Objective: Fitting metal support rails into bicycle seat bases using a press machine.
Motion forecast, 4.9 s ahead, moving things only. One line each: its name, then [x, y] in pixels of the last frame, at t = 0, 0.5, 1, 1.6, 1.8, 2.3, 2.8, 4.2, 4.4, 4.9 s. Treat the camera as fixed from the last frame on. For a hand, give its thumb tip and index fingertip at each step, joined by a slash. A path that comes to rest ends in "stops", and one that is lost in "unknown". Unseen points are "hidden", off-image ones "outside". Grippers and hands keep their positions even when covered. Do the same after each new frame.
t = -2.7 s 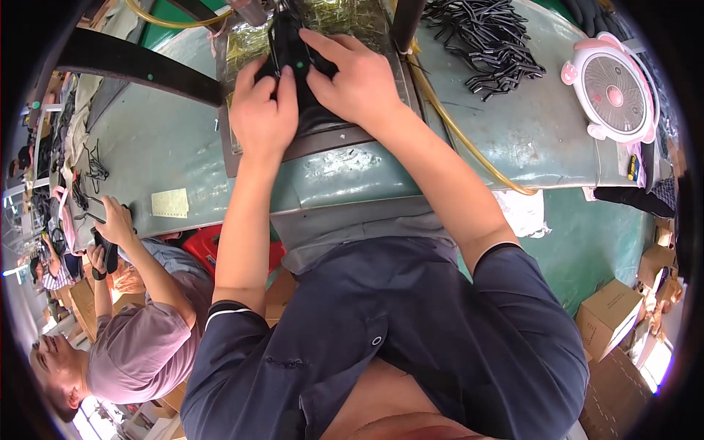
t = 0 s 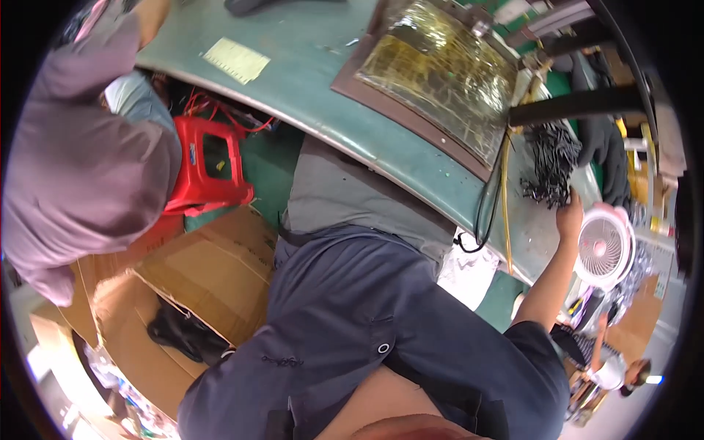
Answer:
black bicycle saddle: [187, 333] [179, 319] [534, 142] [474, 149] [455, 148] [440, 143] [450, 141] [487, 88] [477, 74] [464, 87]
black metal saddle rail: hidden hidden [551, 211] [576, 221] [516, 185] [440, 161] [432, 152] [475, 73] [466, 59] [474, 80]
left hand: [270, 206]/[254, 201] [125, 284]/[111, 291] [444, 158]/[470, 138] [425, 114]/[434, 90] [437, 109]/[439, 86] [401, 82]/[409, 78] [398, 77]/[409, 76] [455, 84]/[445, 75] [454, 63]/[440, 62] [442, 76]/[439, 45]
right hand: [564, 208]/[570, 185] [561, 226]/[570, 203] [556, 229]/[568, 209] [574, 246]/[591, 224] [516, 220]/[539, 186] [432, 186]/[457, 147] [440, 147]/[444, 135] [470, 92]/[490, 78] [468, 74]/[491, 65] [491, 98]/[504, 84]

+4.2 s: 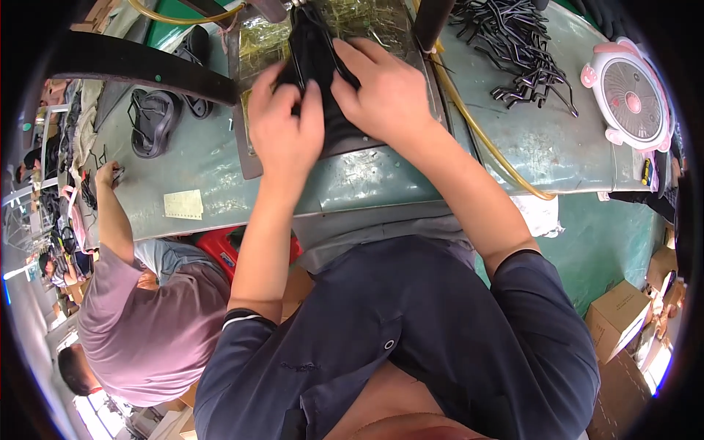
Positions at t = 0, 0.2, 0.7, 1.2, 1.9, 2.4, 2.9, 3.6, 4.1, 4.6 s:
black bicycle saddle: [317, 79] [304, 73] [327, 78] [566, 55] hidden hidden hidden hidden hidden hidden
black metal saddle rail: [319, 55] [301, 51] [327, 60] hidden hidden hidden hidden hidden hidden hidden
black bicycle saddle: [195, 68] [195, 68] [195, 68] [195, 68] [136, 108] [258, 142] [293, 138] [340, 237] [362, 258] [358, 201]
black metal saddle rail: hidden hidden hidden hidden hidden [267, 139] [321, 106] [391, 233] [379, 274] [367, 192]
left hand: [313, 86]/[298, 88] [296, 67]/[286, 80] [301, 87]/[274, 64] [185, 94]/[190, 112] [170, 137]/[145, 148] [351, 184]/[346, 170] [272, 111]/[263, 61] [299, 251]/[293, 218] [333, 251]/[348, 219] [317, 202]/[323, 176]
right hand: [335, 76]/[336, 42] [318, 61]/[327, 27] [353, 63]/[359, 26] [505, 83]/[511, 72] [424, 90]/[422, 64] [314, 179]/[313, 127] [359, 98]/[351, 85] [410, 213]/[397, 201] [389, 255]/[372, 246] [374, 218]/[366, 172]

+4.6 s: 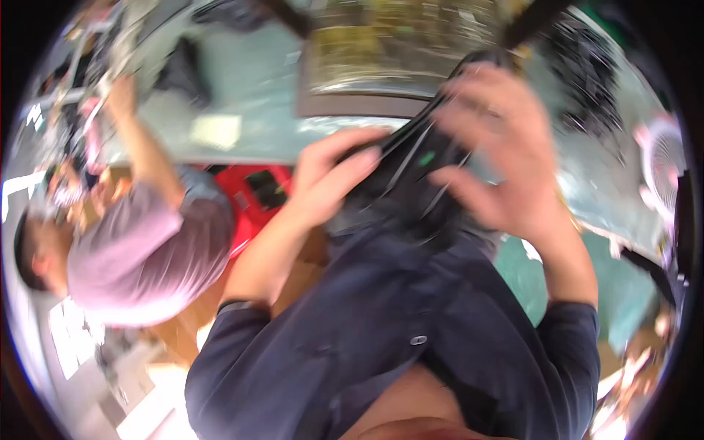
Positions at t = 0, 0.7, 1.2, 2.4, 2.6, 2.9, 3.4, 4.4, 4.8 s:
black bicycle saddle: [418, 165] [402, 11] [401, 37] hidden hidden hidden hidden hidden hidden
black metal saddle rail: [429, 159] outside [397, 21] hidden hidden hidden hidden hidden hidden
black bicycle saddle: [183, 71] [183, 71] [183, 71] [366, 151] [416, 138] [425, 98] [394, 16] [557, 160] hidden
black bicycle saddle: hidden hidden hidden hidden hidden hidden hidden [155, 62] [171, 68]
left hand: [369, 156]/[379, 133] [383, 13]/[368, 21] [367, 39]/[353, 6] [311, 136]/[320, 104] [362, 79]/[391, 60] [385, 43]/[393, 15] [379, 15]/[367, 23] [345, 50]/[355, 33] [197, 60]/[203, 34]
right hand: [431, 187]/[442, 134] [399, 18]/outside [481, 54]/[469, 3] [521, 88]/[491, 35] [450, 164]/[420, 78] [446, 131]/[444, 74] [414, 27]/outside [540, 110]/[545, 86] unknown

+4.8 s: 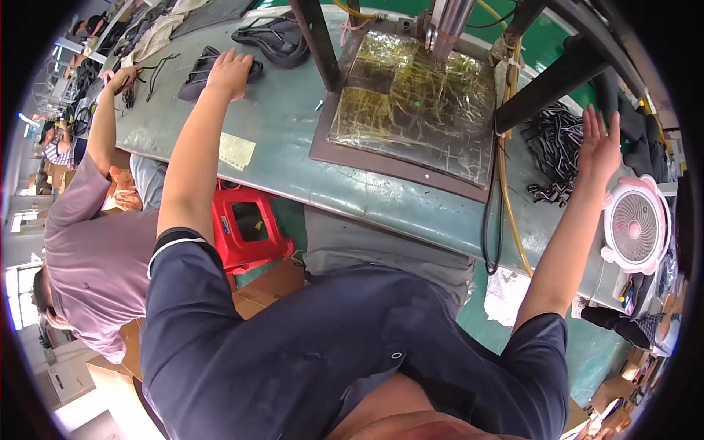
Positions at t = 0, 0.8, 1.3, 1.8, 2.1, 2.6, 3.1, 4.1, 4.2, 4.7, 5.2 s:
black bicycle saddle: [275, 38] [275, 38] [275, 38] [275, 38] [275, 38] [275, 38] [275, 38] [369, 206] [371, 208] [375, 214] [390, 109]
black bicycle saddle: [215, 74] [398, 190] [410, 197] [434, 124] [440, 101] [434, 111] [584, 185] hidden hidden hidden hidden
left hand: [235, 76]/[249, 54] [386, 197]/[388, 174] [366, 175]/[354, 171] [405, 123]/[388, 127] [410, 86]/[397, 90] [398, 97]/[385, 77] [286, 59]/[279, 65] [345, 191]/[336, 184] [361, 196]/[351, 184] [373, 188]/[359, 183] [407, 113]/[392, 112]
right hand: [609, 119]/[601, 115] [411, 197]/[420, 158] [355, 212]/[376, 161] [419, 140]/[436, 112] [424, 104]/[440, 85] [435, 110]/[460, 90] [539, 187]/[544, 177] [369, 223]/[366, 165] [371, 228]/[368, 165] [386, 217]/[396, 153] [424, 116]/[441, 100]

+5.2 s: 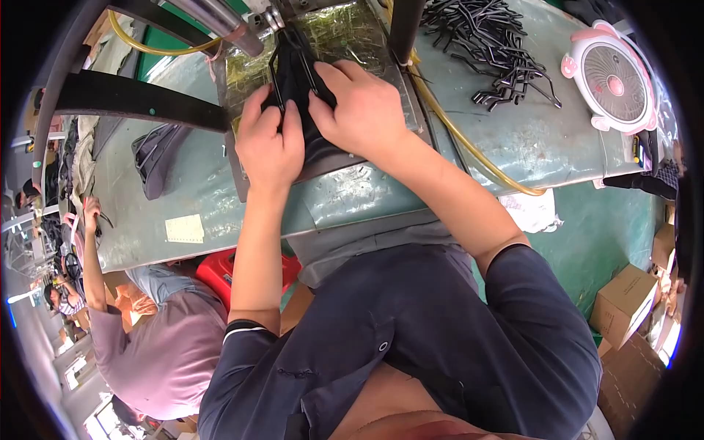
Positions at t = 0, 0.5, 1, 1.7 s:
black bicycle saddle: [299, 99] [303, 100] [392, 149] hidden
black bicycle saddle: [160, 156] [160, 156] [160, 156] [179, 168]
left hand: [294, 107]/[282, 116] [289, 93]/[255, 82] [308, 131]/[307, 103] [182, 182]/[166, 186]
right hand: [312, 99]/[319, 72] [300, 82]/[329, 39] [398, 101]/[395, 57] [459, 26]/[466, 11]

